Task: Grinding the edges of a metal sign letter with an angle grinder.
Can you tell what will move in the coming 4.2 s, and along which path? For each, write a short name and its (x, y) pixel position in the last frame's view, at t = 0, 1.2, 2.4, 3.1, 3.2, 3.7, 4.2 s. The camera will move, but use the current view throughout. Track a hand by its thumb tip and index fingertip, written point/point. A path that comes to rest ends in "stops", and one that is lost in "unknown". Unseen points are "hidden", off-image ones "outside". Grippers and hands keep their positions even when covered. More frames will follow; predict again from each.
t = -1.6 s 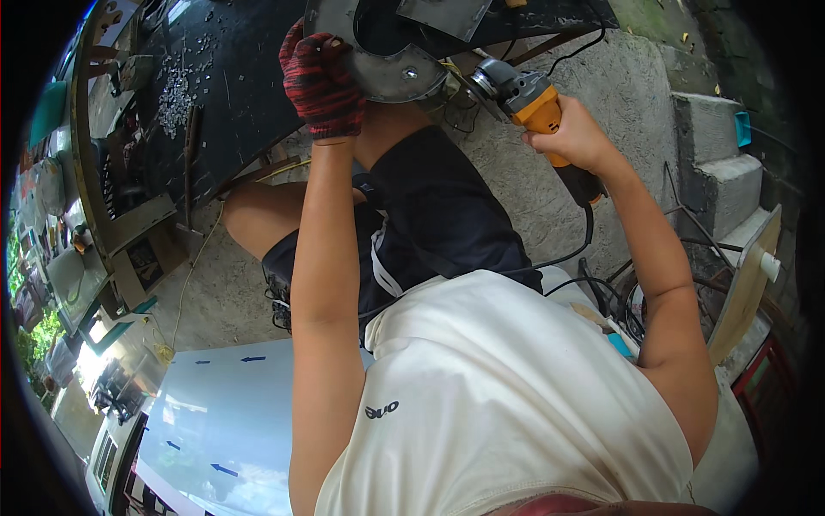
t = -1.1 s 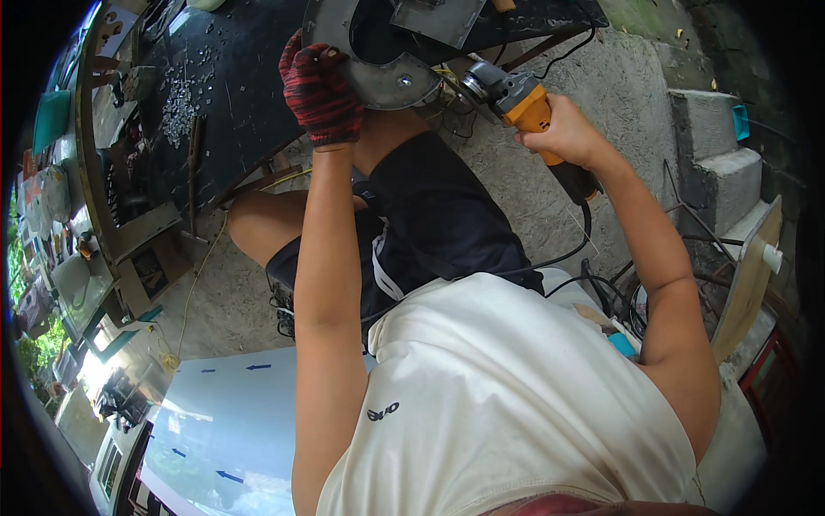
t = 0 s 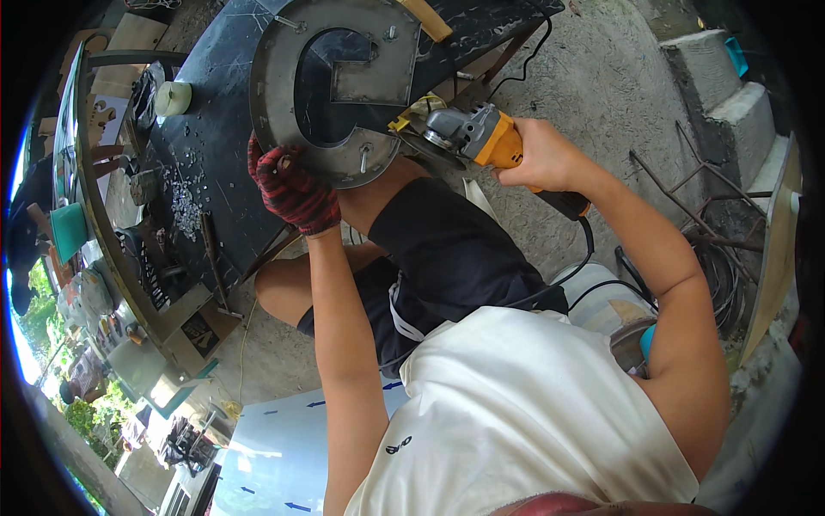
left hand: (279, 154)/(285, 149) (285, 159)/(291, 154) (283, 158)/(291, 151) (285, 159)/(291, 152) (285, 160)/(291, 153) (284, 158)/(290, 150) (278, 135)/(289, 133)
right hand: (500, 176)/(501, 145) (505, 170)/(509, 141) (511, 164)/(510, 131) (506, 163)/(511, 132) (506, 162)/(511, 132) (501, 164)/(509, 138) (495, 184)/(506, 153)

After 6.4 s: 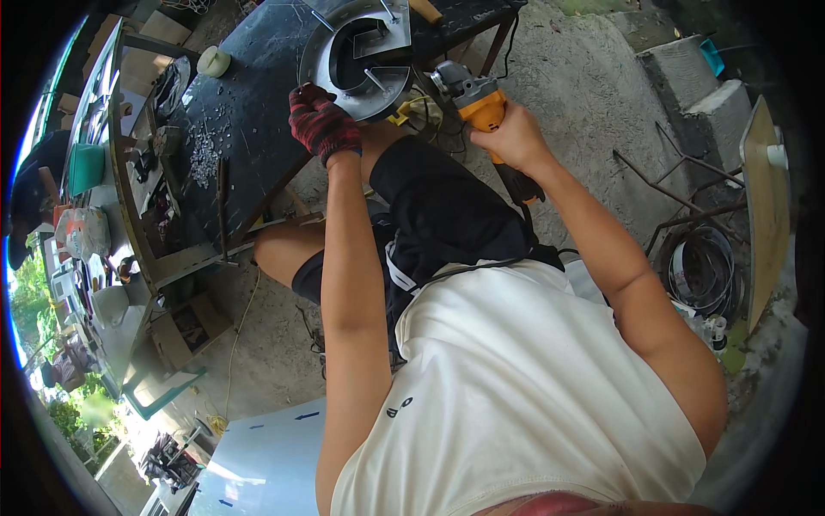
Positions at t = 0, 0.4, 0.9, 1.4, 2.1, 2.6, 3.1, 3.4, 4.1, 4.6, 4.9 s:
metal sign letter G: (362, 48) (364, 46) (364, 46) (364, 47) (372, 58) (371, 58) (371, 55) (372, 56) (364, 54) (345, 52) (361, 48)
orange angle grinder: (485, 112) (485, 112) (492, 111) (483, 111) (497, 111) (492, 109) (488, 112) (487, 112) (491, 122) (505, 122) (495, 117)
left hand: (307, 89)/(315, 89) (308, 88)/(316, 88) (309, 89)/(320, 90) (308, 91)/(318, 93) (316, 87)/(322, 92) (318, 87)/(323, 91) (314, 89)/(319, 90) (313, 90)/(317, 90) (299, 102)/(305, 98) (281, 114)/(285, 107) (298, 93)/(299, 88)
right hand: (472, 133)/(488, 115) (471, 133)/(488, 113) (478, 134)/(493, 114) (472, 133)/(488, 112) (490, 136)/(489, 123) (488, 137)/(487, 124) (483, 137)/(483, 125) (482, 138)/(482, 127) (488, 145)/(488, 135) (495, 145)/(495, 129) (492, 141)/(492, 123)

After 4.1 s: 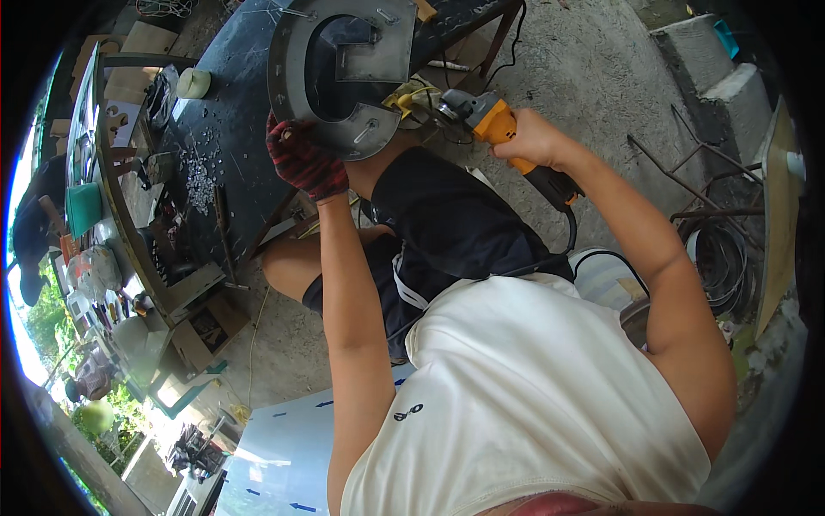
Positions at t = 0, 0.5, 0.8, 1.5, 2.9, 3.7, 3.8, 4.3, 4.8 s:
metal sign letter G: (349, 64) (327, 66) (343, 61) (352, 63) stops
orange angle grinder: (496, 126) (512, 129) (501, 125) (493, 123) (488, 115) stops
left hand: (285, 128)/(290, 121) (266, 145)/(270, 138) (280, 123)/(281, 116) (282, 121)/(287, 114) (291, 110)/(302, 111) stops

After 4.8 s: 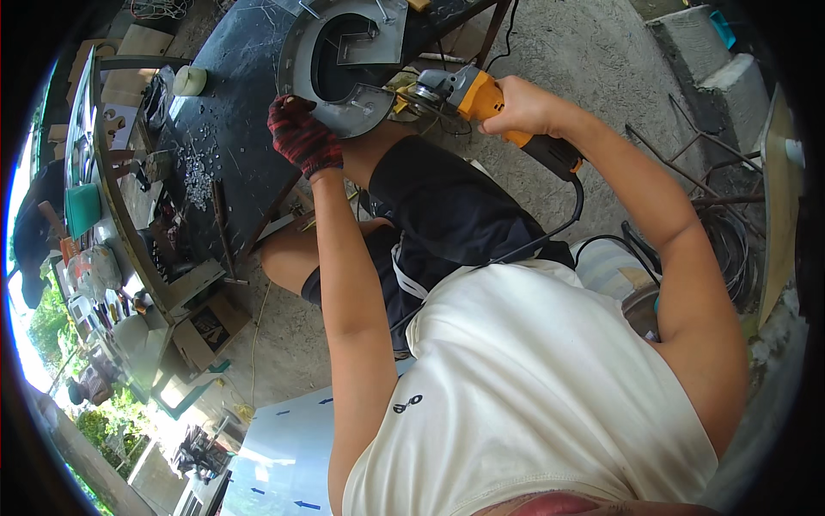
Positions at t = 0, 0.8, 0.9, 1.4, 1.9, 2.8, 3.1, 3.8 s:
metal sign letter G: (348, 52) (346, 50) (341, 54) (307, 67) (291, 62) (287, 74) (286, 74) (282, 79)
orange angle grinder: (482, 98) (484, 106) (491, 108) (512, 111) (509, 108) (476, 96) (476, 99) (496, 90)
left hand: (289, 100)/(300, 100) (289, 102)/(295, 101) (270, 119)/(278, 106) (252, 166)/(242, 152) (241, 179)/(248, 159) (261, 155)/(274, 148) (267, 159)/(269, 150) (263, 152)/(264, 144)
right hand: (485, 130)/(484, 116) (486, 135)/(486, 120) (491, 137)/(488, 120) (506, 139)/(504, 122) (502, 138)/(501, 114) (467, 127)/(470, 96) (467, 130)/(473, 96) (482, 121)/(484, 103)

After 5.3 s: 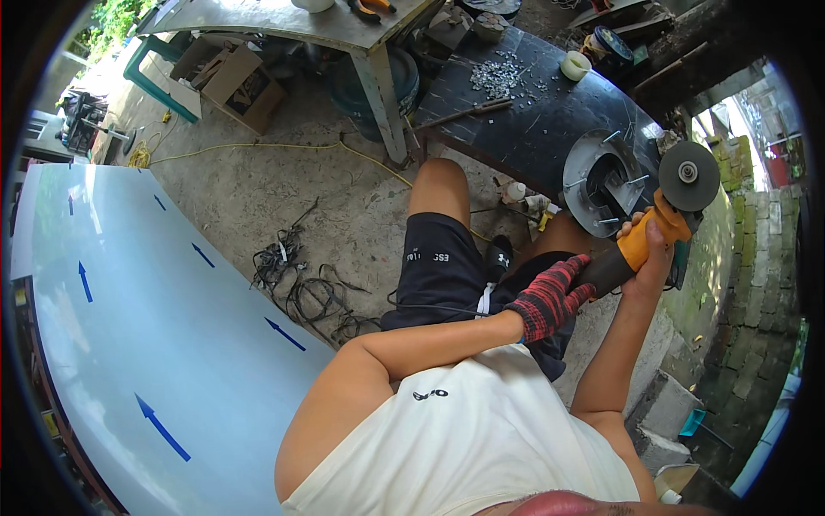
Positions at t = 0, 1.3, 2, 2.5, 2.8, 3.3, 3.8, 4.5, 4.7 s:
metal sign letter G: (616, 187) (616, 187) (616, 187) (616, 187) (616, 187) (616, 187) (616, 187) (600, 180) (596, 172)
orange angle grinder: (648, 232) (317, 201) (356, 103) (356, 92) (375, 90) (385, 80) stops
left hand: (587, 288)/(585, 254) (340, 241)/(324, 225) (366, 123)/(347, 119) (350, 125)/(343, 125) (366, 133)/(356, 132) (344, 133)/(317, 130) (519, 214)/(505, 178) (562, 171)/(562, 164) (554, 158)/(554, 154)
right hand: (651, 220)/(649, 208) (473, 294)/(470, 268) (530, 288)/(534, 271) (524, 285)/(527, 272) (527, 286)/(532, 274) (532, 289)/(537, 276) (527, 292)/(532, 280) (575, 278)/(573, 269) (573, 281)/(572, 271)

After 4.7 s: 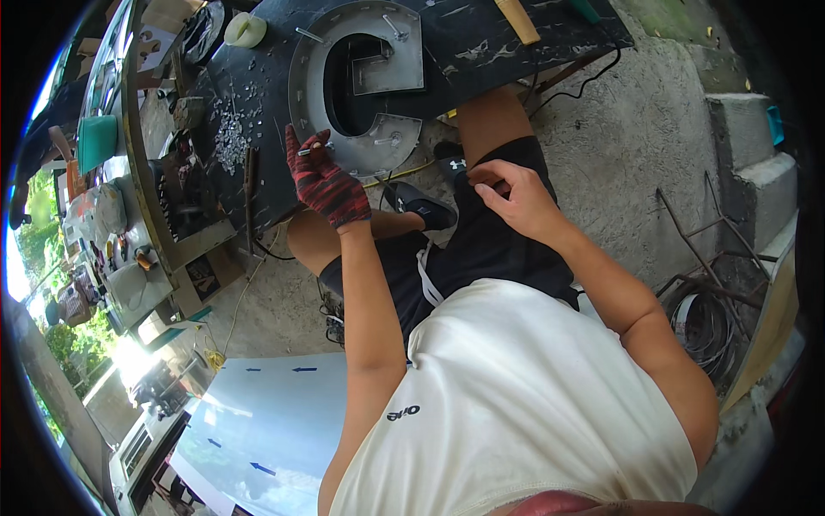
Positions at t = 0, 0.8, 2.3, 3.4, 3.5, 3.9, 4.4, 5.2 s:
metal sign letter G: (365, 79) (327, 153) (248, 216) (257, 167) (256, 165) (230, 191) (204, 225) (160, 388)
left hand: (314, 143)/(316, 132) (271, 216)/(269, 190) (240, 289)/(242, 282) (255, 238)/(258, 222) (257, 237)/(260, 220) (251, 238)/(261, 208) (237, 253)/(244, 216) (205, 401)/(191, 390)
right hand: (482, 188)/(474, 175) (423, 255)/(383, 239) (403, 244)/(364, 228) (359, 248)/(344, 225) (350, 250)/(336, 227) (327, 277)/(317, 259) (372, 268)/(361, 252) (466, 195)/(458, 180)

